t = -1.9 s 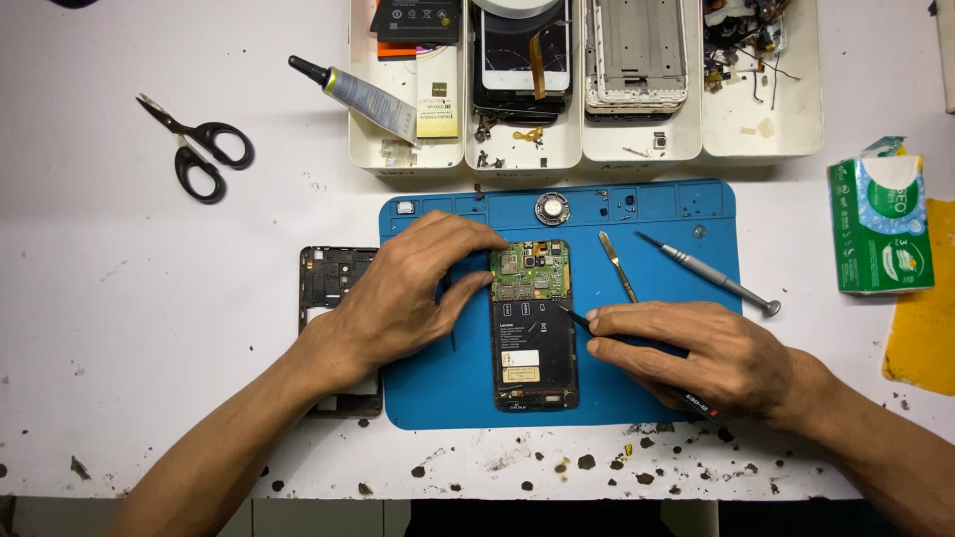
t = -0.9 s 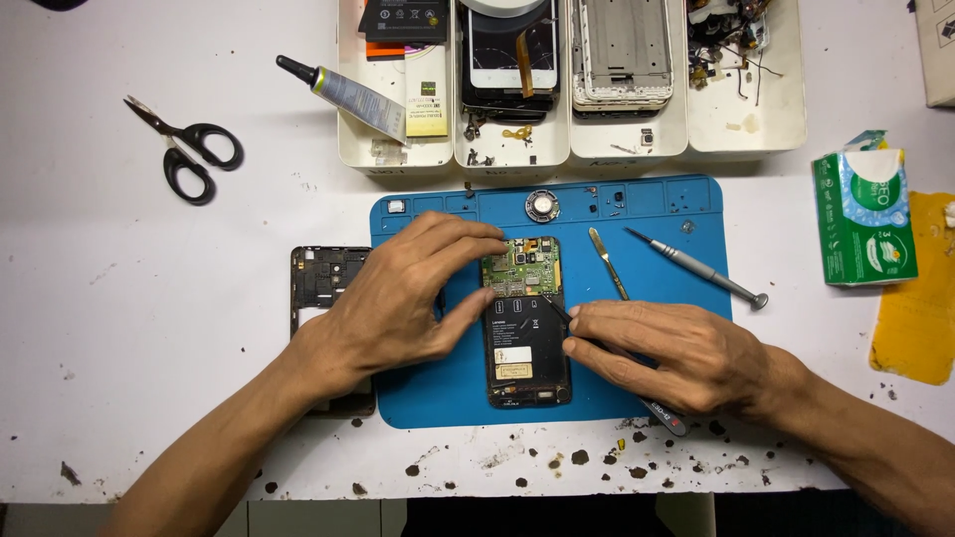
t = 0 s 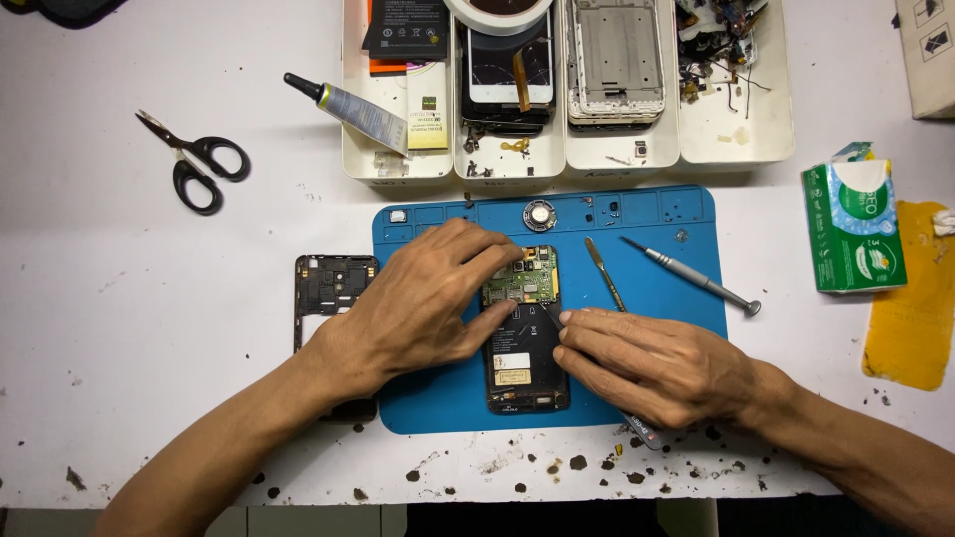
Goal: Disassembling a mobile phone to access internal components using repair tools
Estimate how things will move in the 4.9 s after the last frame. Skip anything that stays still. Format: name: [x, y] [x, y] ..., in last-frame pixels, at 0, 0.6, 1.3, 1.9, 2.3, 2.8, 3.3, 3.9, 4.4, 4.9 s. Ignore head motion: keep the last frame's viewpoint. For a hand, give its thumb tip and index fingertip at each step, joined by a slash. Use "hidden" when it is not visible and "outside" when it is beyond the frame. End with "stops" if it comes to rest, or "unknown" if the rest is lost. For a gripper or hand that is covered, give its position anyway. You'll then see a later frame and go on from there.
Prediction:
black tweezers: [600, 376] [599, 377] [588, 373] [593, 355] [645, 305] [683, 246] [689, 235] [674, 256] [678, 252] [668, 230]
left hand: [509, 302]/[520, 259] [508, 299]/[516, 260] [508, 300]/[516, 261] [501, 303]/[515, 260] [502, 299]/[511, 267] [502, 301]/[515, 273] [501, 304]/[516, 267] [503, 305]/[512, 269] [501, 304]/[511, 264] [495, 307]/[500, 267]
right hand: [582, 368]/[563, 360] [580, 374]/[555, 364] [570, 366]/[545, 360] [584, 344]/[550, 346] [603, 303]/[592, 287] [640, 250]/[636, 238] [656, 239]/[642, 238] [641, 263]/[629, 258] [642, 259]/[629, 259] [631, 244]/[622, 229]

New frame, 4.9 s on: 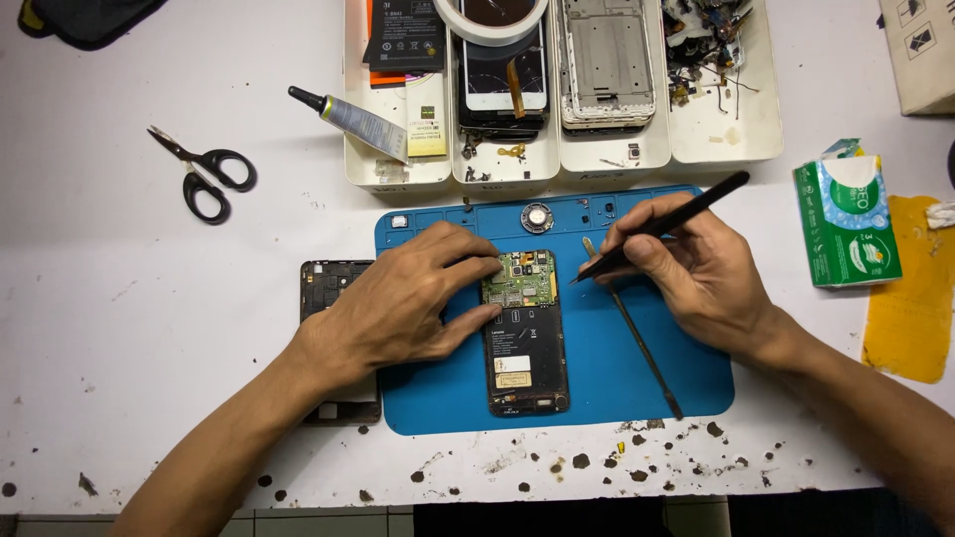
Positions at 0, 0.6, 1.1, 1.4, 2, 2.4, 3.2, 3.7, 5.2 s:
black tweezers: [661, 227] [579, 187] [575, 176] [567, 174] [546, 178] [548, 173] [539, 182] [536, 178] [515, 176]
right hand: [625, 241]/[617, 228] [545, 227]/[536, 175] [546, 213]/[538, 151] [543, 209]/[525, 181] [527, 216]/[502, 165] [530, 208]/[513, 139] [527, 220]/[508, 176] [527, 215]/[501, 172] [518, 211]/[491, 169]

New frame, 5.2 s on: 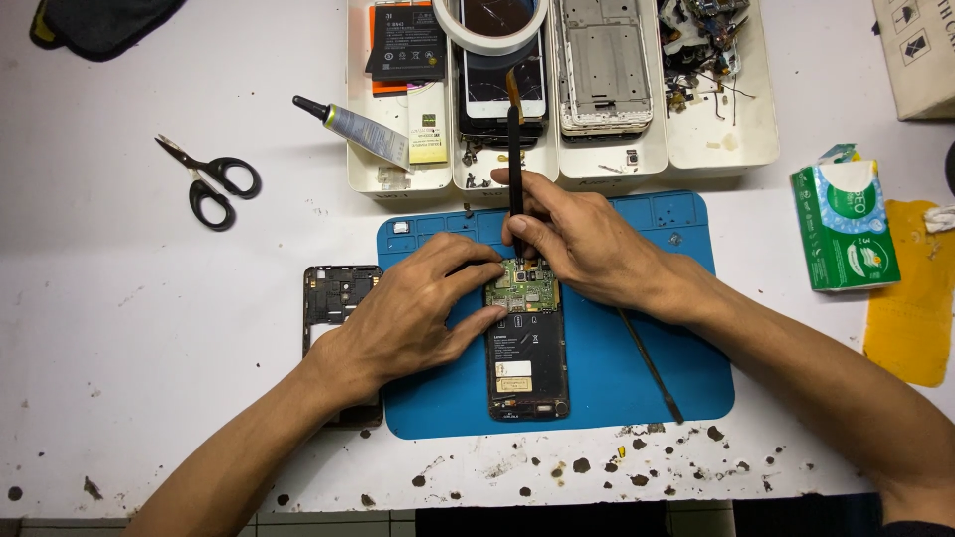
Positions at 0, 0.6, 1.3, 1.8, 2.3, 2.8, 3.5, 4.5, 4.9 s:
black tweezers: [515, 182] [515, 182] [609, 240] [609, 326] [600, 325] [596, 327] [592, 328] [588, 334] [586, 334]
right hand: [518, 216]/[491, 175] [518, 215]/[493, 182] [557, 242]/[549, 219] [593, 313]/[568, 312] [589, 313]/[557, 313] [588, 316]/[558, 313] [584, 318]/[553, 310] [579, 329]/[544, 319] [576, 330]/[541, 320]

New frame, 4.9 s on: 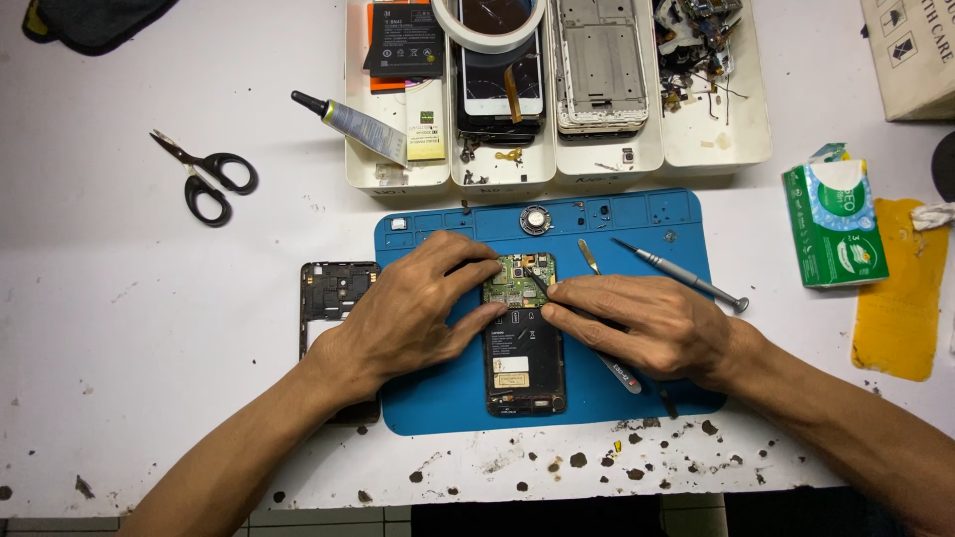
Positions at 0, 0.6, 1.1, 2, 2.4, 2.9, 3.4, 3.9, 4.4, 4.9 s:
black tweezers: [583, 330] [579, 333] [579, 332] [579, 334] [578, 335] [581, 332] [583, 333] [600, 313] [603, 308] [610, 310]
right hand: [574, 326]/[539, 316] [566, 321]/[540, 315] [563, 311]/[541, 306] [567, 311]/[539, 310] [569, 307]/[539, 309] [571, 305]/[542, 309] [575, 308]/[543, 309] [587, 296]/[557, 291] [588, 291]/[561, 287] [585, 291]/[568, 293]

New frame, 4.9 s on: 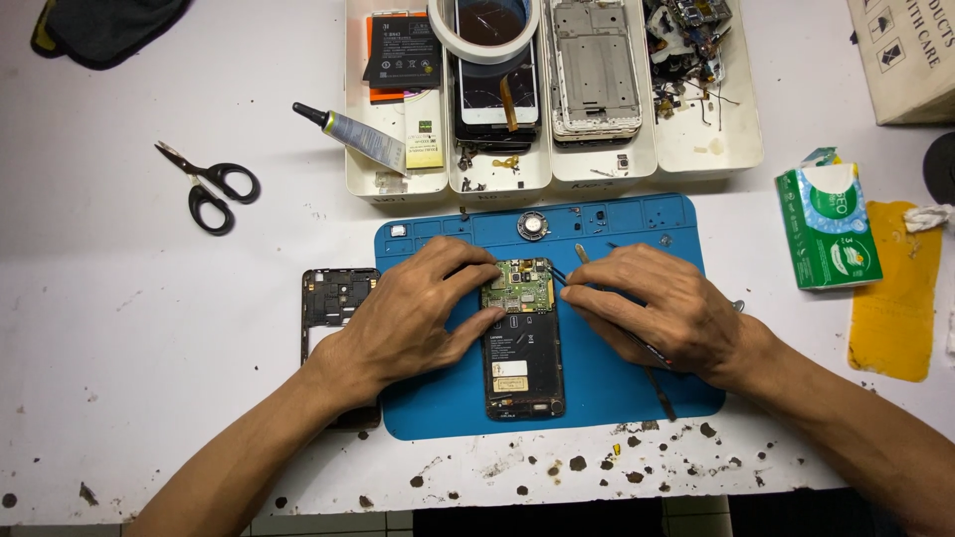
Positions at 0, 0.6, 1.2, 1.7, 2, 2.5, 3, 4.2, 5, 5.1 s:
black tweezers: [606, 313] [661, 261] [663, 240] [655, 242] [645, 253] [637, 260] [635, 258] [641, 258] stops
left hand: [493, 307]/[497, 273] [467, 300]/[492, 234] [494, 319]/[504, 252] [495, 310]/[507, 265] [496, 309]/[508, 265] [497, 307]/[510, 265] [496, 308]/[510, 266] [499, 313]/[510, 260] [485, 294]/[510, 258] [481, 288]/[506, 255]
right hand: [581, 294]/[565, 297] [610, 262]/[619, 252] [618, 255]/[620, 241] [611, 260]/[613, 248] [604, 268]/[606, 259] [597, 273]/[598, 265] [593, 273]/[595, 263] [598, 270]/[600, 262] stops

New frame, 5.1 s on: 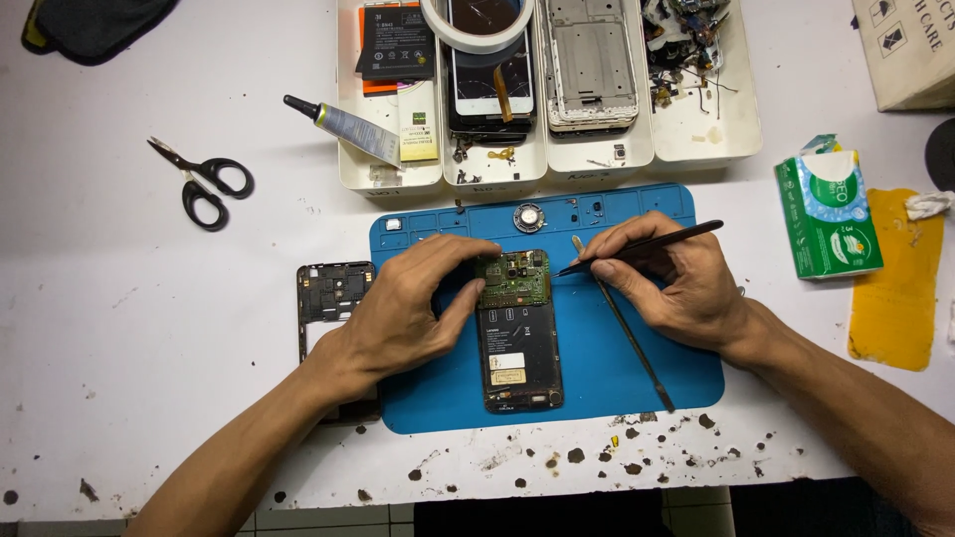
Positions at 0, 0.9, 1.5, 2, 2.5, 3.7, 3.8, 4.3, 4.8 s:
black tweezers: [640, 249] [648, 242] [653, 239] [650, 242] [647, 249] [652, 296] [638, 296] [556, 302] [536, 304]
green phone circuit board: [513, 279] [513, 283] [515, 296] [516, 311] [520, 319] [516, 301] [517, 301] [514, 292] [511, 291]
left hand: [476, 281]/[501, 247] [472, 277]/[493, 241] [477, 295]/[504, 269] [484, 317]/[510, 311] [487, 334]/[508, 334] [480, 311]/[497, 300] [481, 309]/[497, 295] [481, 293]/[495, 274] [468, 270]/[479, 266]
right hand: [597, 262]/[601, 252] [604, 254]/[611, 244] [606, 252]/[615, 240] [604, 255]/[611, 243] [602, 261]/[608, 251] [609, 295]/[585, 299] [594, 291]/[579, 297] [557, 287]/[547, 277] [557, 285]/[549, 277]

